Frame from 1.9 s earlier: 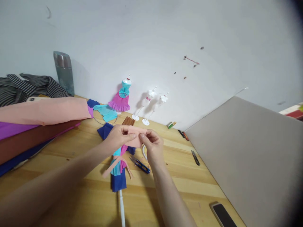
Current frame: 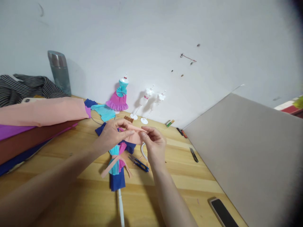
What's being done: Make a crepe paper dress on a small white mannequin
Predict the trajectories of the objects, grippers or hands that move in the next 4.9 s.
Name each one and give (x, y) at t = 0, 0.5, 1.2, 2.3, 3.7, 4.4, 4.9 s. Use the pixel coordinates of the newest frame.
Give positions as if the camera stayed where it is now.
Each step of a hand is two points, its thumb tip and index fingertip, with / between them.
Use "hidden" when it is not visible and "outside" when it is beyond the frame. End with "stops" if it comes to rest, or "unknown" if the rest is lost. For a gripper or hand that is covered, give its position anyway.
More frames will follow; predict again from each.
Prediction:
peach crepe paper piece: (134, 134) (135, 135) (134, 138) (133, 142) (132, 144) (132, 141) (134, 138)
left hand: (134, 131)/(129, 131) (135, 135)/(137, 128) (136, 132)/(134, 133) (138, 134)/(134, 134) (136, 130)/(132, 133) (139, 133)/(136, 133) (133, 122)/(131, 134)
right hand: (141, 131)/(142, 129) (141, 132)/(141, 132) (139, 133)/(139, 134) (138, 134)/(137, 134) (138, 132)/(140, 139) (148, 129)/(140, 131) (139, 132)/(140, 138)

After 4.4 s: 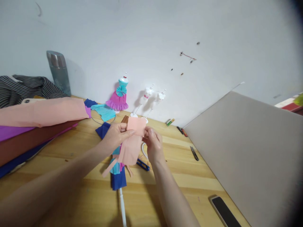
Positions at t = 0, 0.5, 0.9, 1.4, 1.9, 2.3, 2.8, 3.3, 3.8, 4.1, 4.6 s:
peach crepe paper piece: (133, 141) (135, 137) (136, 133) (135, 133) (134, 134) (134, 133) (136, 134) (135, 136) (138, 133) (134, 135) (131, 141)
left hand: (139, 132)/(136, 132) (134, 122)/(131, 134) (139, 134)/(135, 135) (135, 130)/(129, 136) unknown
right hand: (148, 129)/(140, 130) (139, 131)/(140, 137) (139, 130)/(140, 136) (138, 131)/(141, 139) (139, 131)/(141, 137) (139, 131)/(141, 135) (143, 133)/(144, 131) (142, 132)/(139, 132) (140, 131)/(140, 138) (136, 132)/(137, 139) (139, 131)/(137, 136)

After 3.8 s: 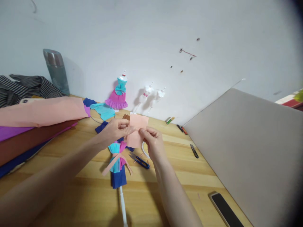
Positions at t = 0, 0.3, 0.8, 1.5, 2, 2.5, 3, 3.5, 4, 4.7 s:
peach crepe paper piece: (137, 131) (133, 134) (131, 140) (136, 145) (135, 147) (135, 148) (135, 149) (135, 147) (136, 145) (134, 131)
left hand: (137, 127)/(133, 133) (134, 126)/(131, 133) (134, 131)/(135, 130) (139, 141)/(136, 146) (137, 145)/(133, 146) (138, 148)/(135, 150) (138, 151)/(135, 153) (138, 150)/(134, 152) (138, 147)/(136, 150) (137, 134)/(135, 133)
right hand: (140, 129)/(139, 136) (135, 131)/(136, 137) (138, 129)/(136, 135) (147, 125)/(147, 133) (141, 127)/(142, 132) (141, 128)/(142, 131) (140, 128)/(143, 131) (143, 127)/(143, 133) (157, 121)/(154, 124) (137, 130)/(138, 133)

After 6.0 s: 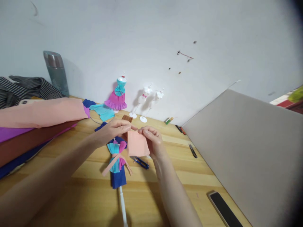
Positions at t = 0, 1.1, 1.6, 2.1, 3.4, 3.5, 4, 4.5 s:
peach crepe paper piece: (137, 142) (133, 133) (130, 136) (132, 138) (132, 139) (131, 139) (131, 139) (130, 136)
left hand: (132, 126)/(138, 129) (132, 125)/(130, 130) (132, 130)/(128, 136) (133, 131)/(135, 128) (131, 125)/(131, 131) (134, 134)/(129, 140) (132, 135)/(124, 140) (134, 135)/(128, 139)
right hand: (143, 131)/(142, 132) (138, 132)/(137, 133) (133, 133)/(135, 137) (137, 132)/(138, 129) (136, 132)/(136, 128) (136, 133)/(136, 129) (134, 132)/(138, 136) (131, 136)/(137, 141)

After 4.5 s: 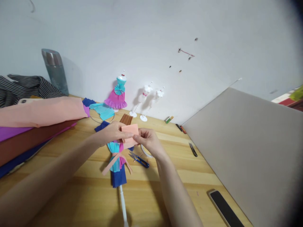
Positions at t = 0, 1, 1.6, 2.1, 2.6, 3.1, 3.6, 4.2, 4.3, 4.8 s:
peach crepe paper piece: (130, 135) (131, 128) (129, 134) (110, 145) (110, 165) (110, 169) (108, 179) (111, 181) (111, 181) (111, 186)
blue thread snips: (139, 160) (139, 160) (139, 160) (139, 161) (140, 160) (145, 173) (130, 190) (127, 204) (127, 206) (128, 207)
left hand: (134, 134)/(128, 138) (130, 128)/(125, 133) (135, 133)/(134, 130) (114, 143)/(115, 138) (115, 162)/(116, 153) (113, 166)/(115, 155) (113, 178)/(116, 164) unknown
right hand: (132, 135)/(137, 140) (134, 131)/(132, 132) (131, 136)/(134, 137) (141, 163)/(138, 159) (144, 167)/(139, 158) (142, 174)/(145, 176) (131, 192)/(126, 190) (124, 202)/(119, 196) (124, 203)/(119, 198) (126, 204)/(121, 197)

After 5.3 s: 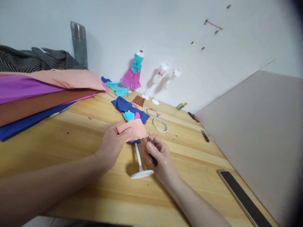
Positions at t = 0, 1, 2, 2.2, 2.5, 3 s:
peach crepe paper piece: (133, 131) hidden (136, 141) (138, 144) (133, 153) (133, 137)
blue thread snips: (152, 149) (150, 146) (153, 141) (153, 140) (148, 144) (151, 140)
right hand: (147, 141)/(146, 143) (149, 146)/(142, 146) (141, 143)/(148, 148) (143, 145)/(150, 149) (138, 150)/(147, 153) (151, 141)/(146, 147)

